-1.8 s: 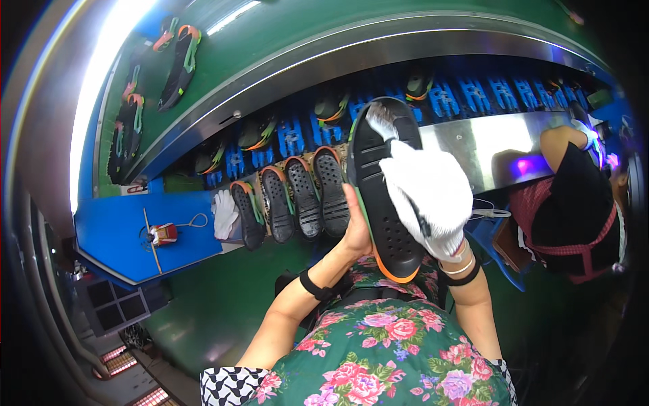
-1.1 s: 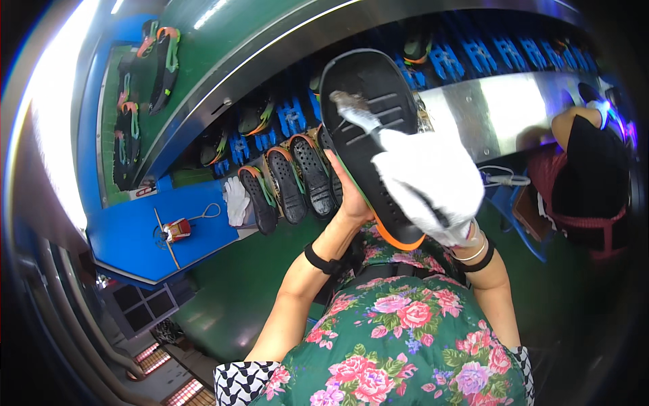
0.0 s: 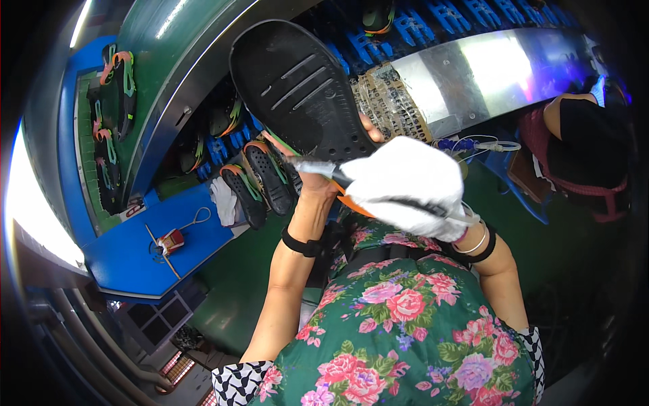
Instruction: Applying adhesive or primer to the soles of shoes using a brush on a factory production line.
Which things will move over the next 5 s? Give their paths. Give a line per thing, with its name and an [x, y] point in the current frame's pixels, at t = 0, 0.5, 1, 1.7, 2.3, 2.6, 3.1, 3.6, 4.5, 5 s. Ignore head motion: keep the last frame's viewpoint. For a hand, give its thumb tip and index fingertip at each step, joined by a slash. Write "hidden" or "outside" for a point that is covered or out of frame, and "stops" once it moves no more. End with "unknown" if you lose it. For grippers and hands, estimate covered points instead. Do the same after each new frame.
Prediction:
glue brush with black handle: [357, 181] [363, 182] [385, 170] [390, 175] [399, 172] [394, 183] [394, 186] [404, 183] [414, 194] [405, 189]
black shoe sole with orange and green trim: [309, 114] [294, 100] [283, 93] [280, 87] [280, 79] [287, 75] [296, 73] [294, 77] [298, 88] [312, 80]
left hand: [259, 142]/[356, 118] [240, 145]/[327, 81] [229, 142]/[324, 78] [242, 128]/[328, 82] [254, 115]/[334, 78] [232, 118]/[336, 73] [235, 119]/[342, 69] [252, 120]/[343, 70] [247, 133]/[352, 86] [249, 105]/[354, 83]
right hand: [368, 196]/[354, 184] [371, 198]/[364, 190] [385, 190]/[383, 178] [395, 187]/[392, 175] [399, 188]/[396, 173] [396, 203]/[389, 191] [395, 209]/[386, 200] [404, 200]/[406, 191] [416, 207]/[413, 198] [405, 203]/[401, 193]

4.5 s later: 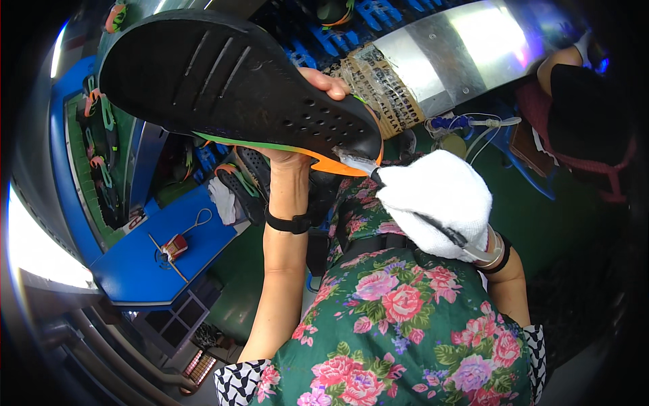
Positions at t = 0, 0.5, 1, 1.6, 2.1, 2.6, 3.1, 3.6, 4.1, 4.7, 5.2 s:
glue brush with black handle: [391, 189] [382, 184] [374, 216] [369, 197] [398, 121] [395, 139] [361, 87] [337, 138] [353, 123] [351, 147] [359, 194]
black shoe sole with orange and green trim: [251, 93] [269, 81] [327, 83] [363, 97] [341, 106] [324, 119] [348, 113] [339, 99] [300, 89] [275, 87] [274, 94]
left hand: [211, 146]/[309, 80] [211, 118]/[313, 76] [230, 90]/[338, 46] [319, 62]/[375, 81] [323, 98]/[365, 101] [257, 128]/[340, 97] [300, 122]/[377, 97] [305, 118]/[369, 107] [268, 104]/[334, 56] [246, 104]/[312, 49] [239, 114]/[299, 54]
right hand: [396, 202]/[388, 195] [384, 198]/[375, 189] [383, 220]/[366, 210] [378, 214]/[364, 206] [394, 133]/[391, 117] [395, 151]/[385, 135] [382, 134]/[354, 100] [355, 161]/[326, 143] [365, 157]/[340, 141] [364, 176]/[348, 163] [366, 209]/[361, 200]

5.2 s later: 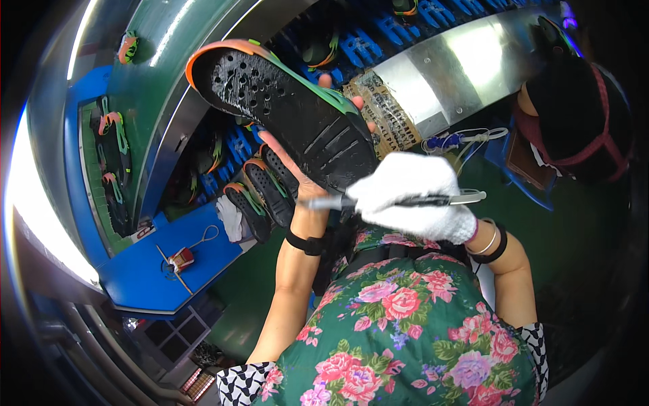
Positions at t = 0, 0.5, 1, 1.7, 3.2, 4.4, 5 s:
glue brush with black handle: [365, 202] [369, 215] [369, 226] [371, 217] [388, 149] [428, 120] [378, 110]
black shoe sole with orange and green trim: [289, 114] [307, 110] [341, 117] [373, 125] [133, 99] stops
black shoe sole with orange and green trim: hidden hidden hidden hidden outside [236, 80] [343, 132]
left hand: [256, 131]/[311, 79] [260, 134]/[340, 89] [285, 115]/[343, 103] [317, 120]/[347, 120] [147, 130]/[168, 77] [248, 128]/[217, 97] [278, 133]/[327, 98]
right hand: [371, 215]/[366, 206] [374, 226]/[364, 218] [377, 244]/[361, 237] [383, 241]/[363, 231] [388, 154]/[384, 142] [426, 125]/[420, 110] [377, 125]/[376, 113]

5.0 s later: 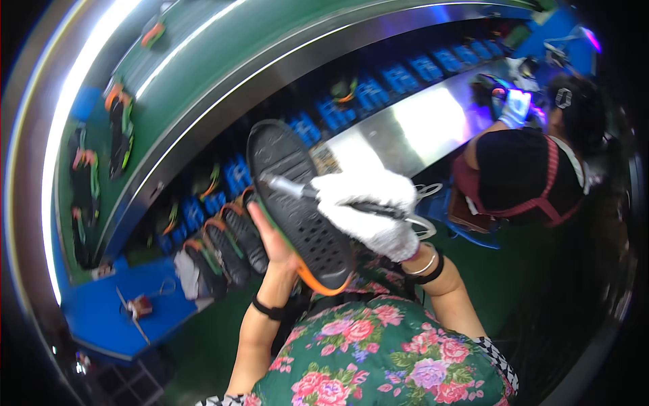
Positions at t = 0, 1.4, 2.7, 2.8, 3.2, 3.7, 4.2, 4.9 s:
glue brush with black handle: [330, 198] [298, 212] [312, 244] [312, 250] [321, 249] [322, 251] [326, 250] [327, 255]
black shoe sole with orange and green trim: [299, 208] [282, 206] [257, 191] [256, 192] [251, 196] [248, 194] [243, 191] [247, 183]
left hand: [244, 205]/[286, 177] [248, 223]/[296, 197] [236, 205]/[289, 189] [234, 210]/[287, 190] [233, 216]/[281, 188] [226, 206]/[277, 186] [222, 210]/[275, 180] [217, 212]/[277, 173]
right hand: [328, 209]/[328, 201] [312, 228]/[303, 215] [321, 258]/[310, 254] [321, 263]/[312, 255] [328, 258]/[324, 249] [329, 259]/[324, 253] [330, 258]/[327, 250] [333, 270]/[323, 261]

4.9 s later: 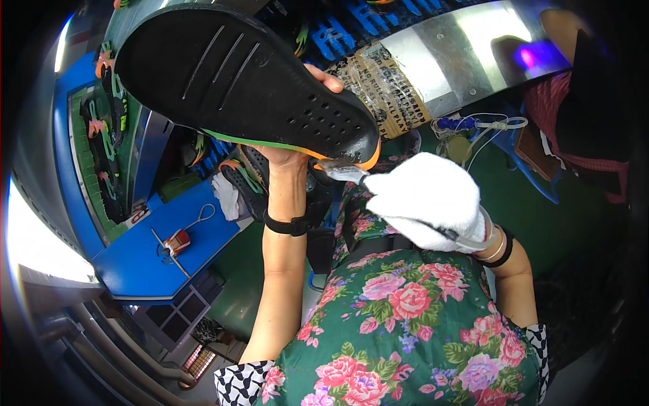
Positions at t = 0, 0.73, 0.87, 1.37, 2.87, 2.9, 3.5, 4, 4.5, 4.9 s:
glue brush with black handle: [380, 190] [391, 180] [390, 190] [403, 185] [392, 202] [395, 188] [390, 195] [417, 117] [412, 136] [399, 132]
black shoe sole with orange and green trim: [256, 89] [261, 89] [258, 92] [263, 94] [333, 83] [336, 81] [384, 105] [362, 111] [373, 113] [351, 108]
left hand: [221, 135]/[307, 71] [215, 131]/[311, 68] [222, 121]/[311, 69] [236, 117]/[319, 76] [253, 70]/[347, 47] [254, 68]/[348, 45] [340, 56]/[381, 75] [315, 79]/[382, 90] [349, 120]/[375, 111] [304, 130]/[359, 109]
right hand: [387, 211]/[374, 202] [396, 201]/[393, 193] [395, 208]/[388, 202] [407, 199]/[403, 191] [398, 208]/[387, 200] [399, 207]/[389, 197] [403, 215]/[393, 209] [420, 127]/[413, 106] [409, 143]/[398, 128] [400, 146]/[391, 125]

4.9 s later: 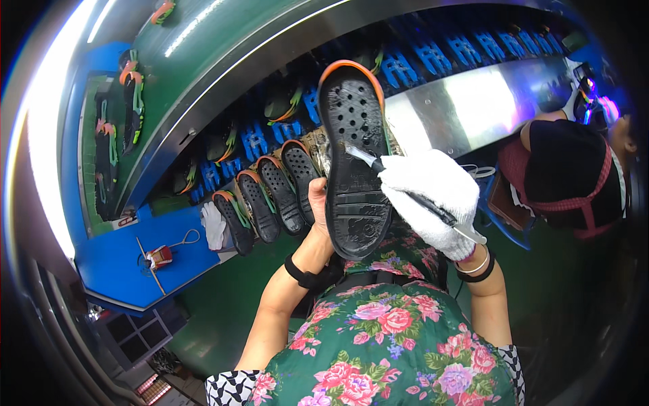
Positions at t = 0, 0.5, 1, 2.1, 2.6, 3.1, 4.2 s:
glue brush with black handle: [396, 180] [366, 161] [375, 163] [365, 188] [369, 215] [368, 205] [365, 214]
black shoe sole with orange and green trim: [354, 160] [361, 158] [344, 143] [307, 121] [303, 127] [320, 134] [351, 140]
left hand: [311, 173]/[360, 161] [326, 170]/[381, 159] [309, 158]/[369, 140] [280, 126]/[349, 95] [267, 135]/[337, 96] [273, 138]/[347, 112] [308, 125]/[345, 127]
right hand: [394, 191]/[390, 174] [369, 199]/[359, 168] [381, 189]/[369, 165] [371, 210]/[360, 196] [373, 230]/[368, 217] [375, 224]/[367, 214] [373, 233]/[363, 222]

